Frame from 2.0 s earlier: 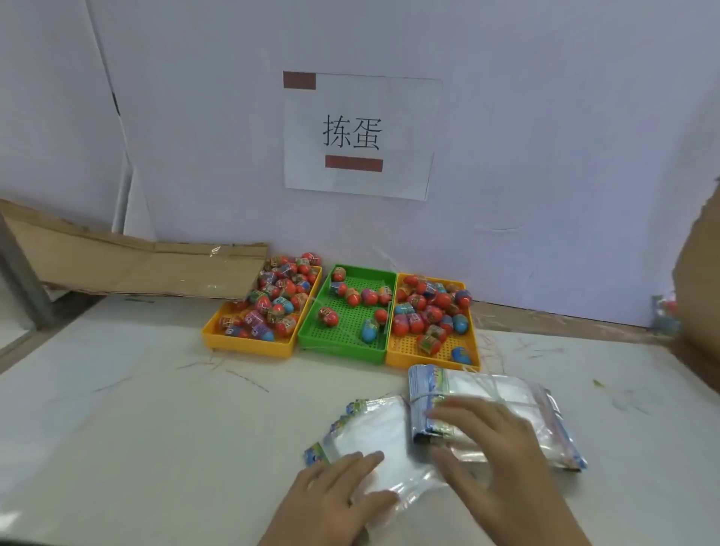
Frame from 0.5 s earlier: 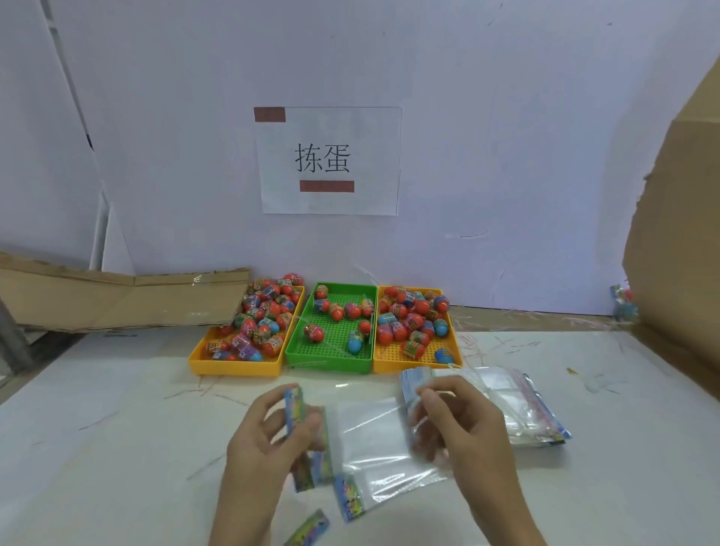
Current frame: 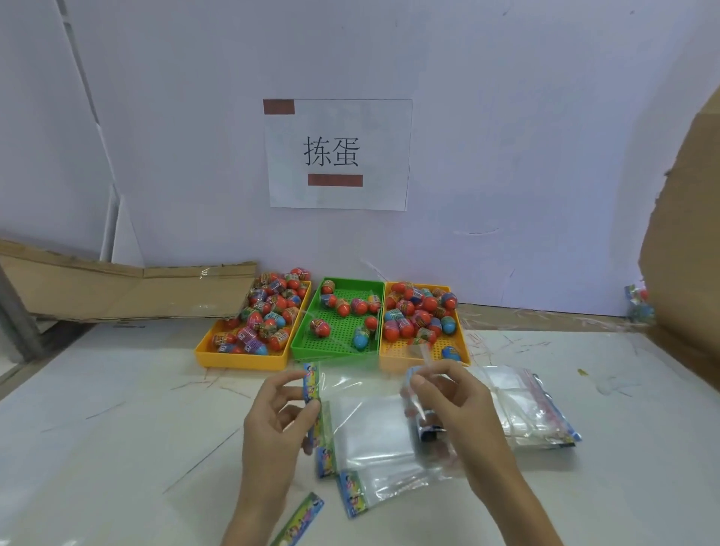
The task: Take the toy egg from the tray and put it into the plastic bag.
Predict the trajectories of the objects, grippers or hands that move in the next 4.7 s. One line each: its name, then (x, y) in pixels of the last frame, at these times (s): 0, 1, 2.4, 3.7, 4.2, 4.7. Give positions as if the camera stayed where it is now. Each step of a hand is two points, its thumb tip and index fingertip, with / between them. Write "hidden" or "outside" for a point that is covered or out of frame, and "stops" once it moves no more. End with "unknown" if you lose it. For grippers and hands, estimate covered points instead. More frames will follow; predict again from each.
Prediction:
clear plastic bag with colorful header: (366, 400) (374, 345) (376, 365) (381, 371) (384, 389) (385, 389)
left hand: (315, 403)/(307, 372) (339, 324)/(341, 315) (357, 335)/(354, 336) (381, 357)/(388, 336) (385, 361)/(383, 363) (388, 368)/(389, 376)
right hand: (410, 381)/(415, 384) (401, 319)/(404, 302) (400, 330)/(396, 323) (390, 347)/(378, 338) (414, 355)/(400, 359) (420, 333)/(401, 327)

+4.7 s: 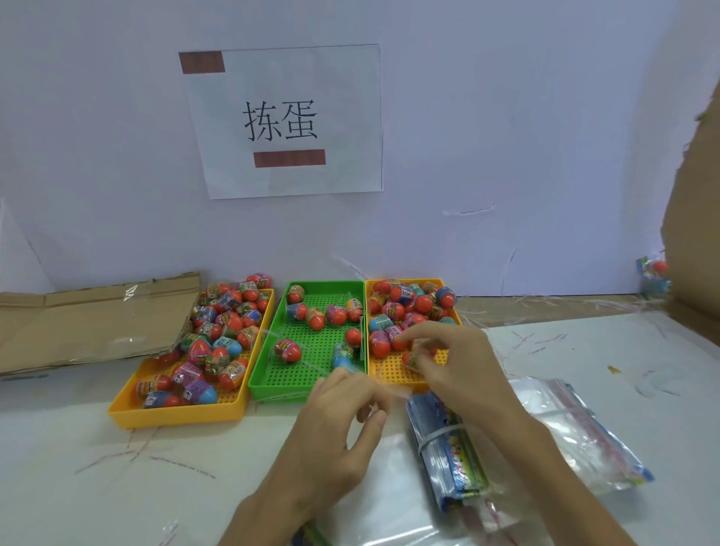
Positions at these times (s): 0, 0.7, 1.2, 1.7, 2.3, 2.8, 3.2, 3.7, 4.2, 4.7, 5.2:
clear plastic bag with colorful header: (377, 411) (364, 408) (366, 417) (340, 411) (346, 417) (355, 377) (345, 371) (339, 357) (348, 350) (342, 351) (370, 356)
red toy egg with green-brown wrapper: (414, 360) (376, 375) (366, 398) (355, 424) (352, 414) (364, 390) (348, 382) (359, 375) (362, 372) (364, 370) (372, 384)
blue toy egg: hidden hidden hidden (462, 370) (462, 370) (462, 370) (462, 370) (462, 370) (462, 370) (456, 361) (445, 303)
left hand: (384, 409)/(387, 420) (393, 408)/(406, 407) (390, 395)/(397, 394) (351, 400)/(362, 363) (345, 361)/(360, 353) (366, 382)/(357, 351) (343, 369)/(343, 361) (356, 360)/(341, 345) (356, 374)/(358, 376) (343, 378)/(346, 361) (365, 377)/(362, 371)
right hand: (420, 349)/(395, 344) (381, 373)/(373, 355) (377, 365)/(365, 388) (369, 408)/(369, 387) (388, 360)/(391, 361) (387, 340)/(399, 301) (356, 376)/(362, 337) (346, 382)/(360, 335) (361, 369)/(375, 325) (441, 361)/(430, 353) (458, 291)/(456, 286)

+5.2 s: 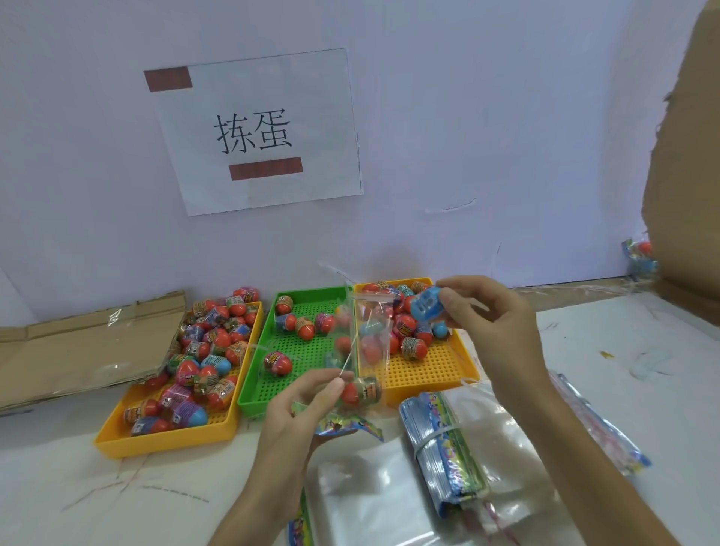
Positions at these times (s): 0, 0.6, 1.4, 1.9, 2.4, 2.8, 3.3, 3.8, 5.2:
clear plastic bag with colorful header: (358, 362) (359, 372) (352, 389) (350, 382) (345, 403) (315, 371) (318, 372) (340, 376) (355, 366)
red toy egg with green-brown wrapper: (361, 392) (357, 396) (357, 401) (353, 404) (355, 420) (325, 393) (332, 394) (354, 402) (381, 380)
blue toy egg: (426, 304) (405, 304) (372, 363) (342, 379) (329, 400) (294, 381) (301, 381) (327, 387) (349, 387)
left hand: (354, 385)/(351, 378) (343, 383)/(355, 375) (345, 387)/(359, 372) (354, 397)/(353, 370) (358, 395)/(357, 384) (315, 386)/(317, 375) (323, 382)/(326, 373) (363, 400)/(345, 371) (347, 395)/(340, 380)
right hand: (441, 290)/(438, 285) (417, 309)/(423, 303) (379, 347)/(380, 348) (373, 349)/(363, 366) (351, 389)/(341, 386) (465, 293)/(472, 261) (486, 291)/(485, 261) (348, 382)/(355, 371) (349, 373)/(351, 357)

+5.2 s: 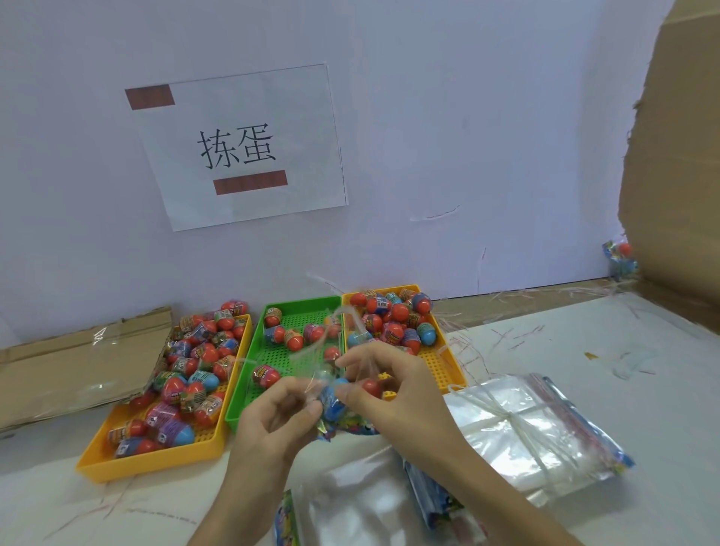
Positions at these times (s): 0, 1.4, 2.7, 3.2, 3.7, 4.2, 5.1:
clear plastic bag with colorful header: (341, 377) (351, 355) (358, 368) (354, 356) (364, 356) (361, 379) (337, 395)
red toy egg with green-brown wrapper: (367, 391) (366, 369) (365, 398) (360, 376) (370, 371) (373, 403) (362, 395)
blue toy egg: (333, 400) (340, 363) (343, 376) (340, 357) (352, 352) (344, 397) (327, 419)
left hand: (334, 408)/(327, 392) (332, 400)/(329, 389) (300, 381)/(329, 362) (340, 384)/(332, 367) (362, 429)/(355, 427) (356, 418)/(349, 381) (361, 421)/(343, 415)
right hand: (335, 385)/(336, 368) (370, 339)/(383, 353) (381, 329)/(379, 330) (367, 348)/(374, 354) (384, 335)/(389, 344) (359, 361)/(370, 365) (347, 395)/(334, 369)

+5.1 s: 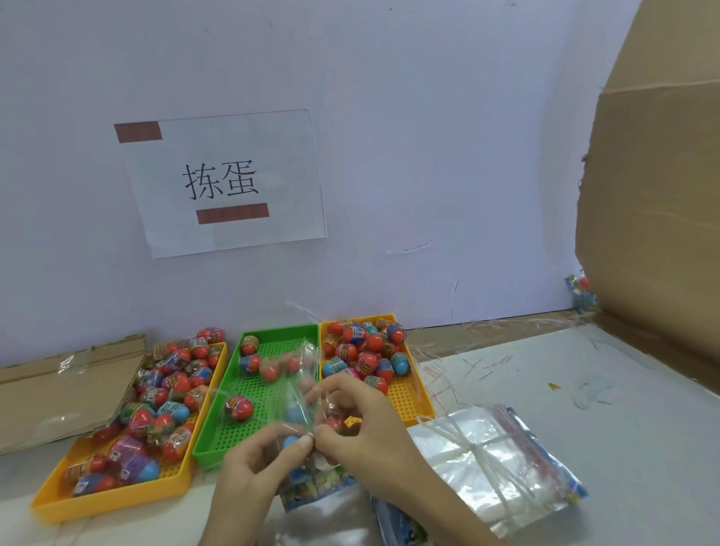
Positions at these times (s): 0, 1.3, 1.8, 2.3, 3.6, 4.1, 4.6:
clear plastic bag with colorful header: (306, 428) (296, 423) (272, 416) (274, 417) (303, 425) (311, 425) (309, 429)
red toy egg with green-brown wrapper: (331, 428) (321, 444) (290, 431) (293, 431) (317, 448) (325, 451) (325, 454)
blue toy egg: (295, 453) (284, 449) (259, 444) (262, 448) (286, 452) stops
red toy egg with purple wrapper: hidden hidden (329, 392) (338, 388) (330, 403) (332, 416) (329, 419)
red toy egg with pink wrapper: hidden hidden (344, 383) hidden (336, 364) (337, 351) (304, 387)
left hand: (329, 454)/(312, 448) (285, 418)/(288, 411) (289, 435)/(288, 406) (294, 444)/(293, 416) (320, 453)/(315, 425) (321, 459)/(317, 428) (324, 460)/(318, 427)
right hand: (315, 428)/(304, 401) (325, 394)/(332, 399) (353, 379)/(355, 368) (337, 396)/(324, 378) (329, 378)/(318, 346) (339, 365)/(351, 341) (316, 385)/(309, 367)

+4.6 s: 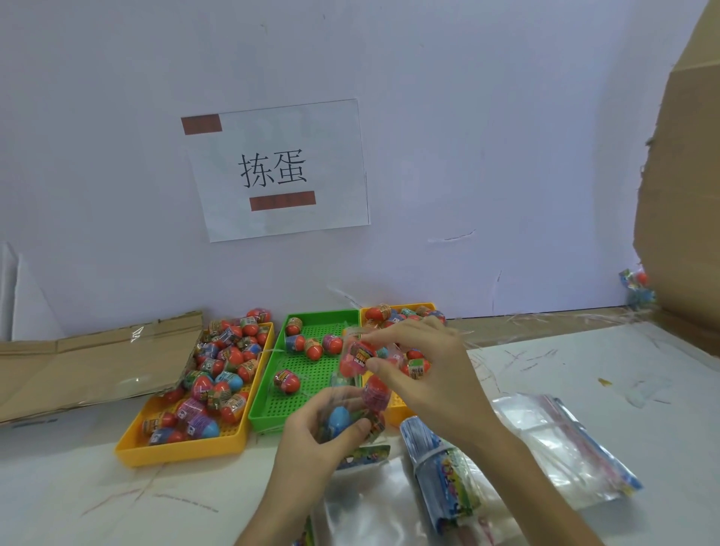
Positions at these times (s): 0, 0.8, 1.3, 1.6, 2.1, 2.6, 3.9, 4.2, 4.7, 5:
clear plastic bag with colorful header: (358, 400) (337, 395) (349, 413) (349, 416) (343, 408) (346, 405) (340, 431) (342, 434) (353, 457) (356, 465)
red toy egg with green-brown wrapper: (371, 426) (356, 417) (369, 432) (370, 434) (361, 430) (365, 431) (360, 453) (363, 454) (370, 470) (373, 477)
blue toy egg: (338, 423) (321, 419) (335, 448) (337, 447) (330, 443) (331, 443) (328, 458) (331, 460) (340, 472) (345, 480)
red toy egg with purple wrapper: (376, 393) (352, 379) (361, 388) (367, 393) (358, 390) (363, 392) (359, 416) (362, 416) (373, 424) (373, 425)
red toy egg with pink wrapper: (354, 360) (326, 386) (332, 400) (333, 399) (325, 393) (331, 393) (333, 426) (336, 427) (349, 439) (353, 444)
left hand: (371, 431)/(365, 400) (352, 404)/(347, 382) (362, 413)/(361, 390) (363, 407)/(364, 391) (350, 400)/(350, 383) (351, 400)/(349, 379) (303, 383)/(310, 378) (302, 381)/(310, 378) (331, 398)/(345, 380) (343, 405)/(359, 390)
right hand: (366, 359)/(360, 341) (357, 363)/(369, 329) (345, 386)/(347, 370) (352, 390)/(355, 381) (368, 359)/(370, 367) (363, 361)/(368, 368) (367, 368)/(370, 384) (368, 370)/(375, 378) (334, 391)/(327, 382) (335, 397)/(330, 388)

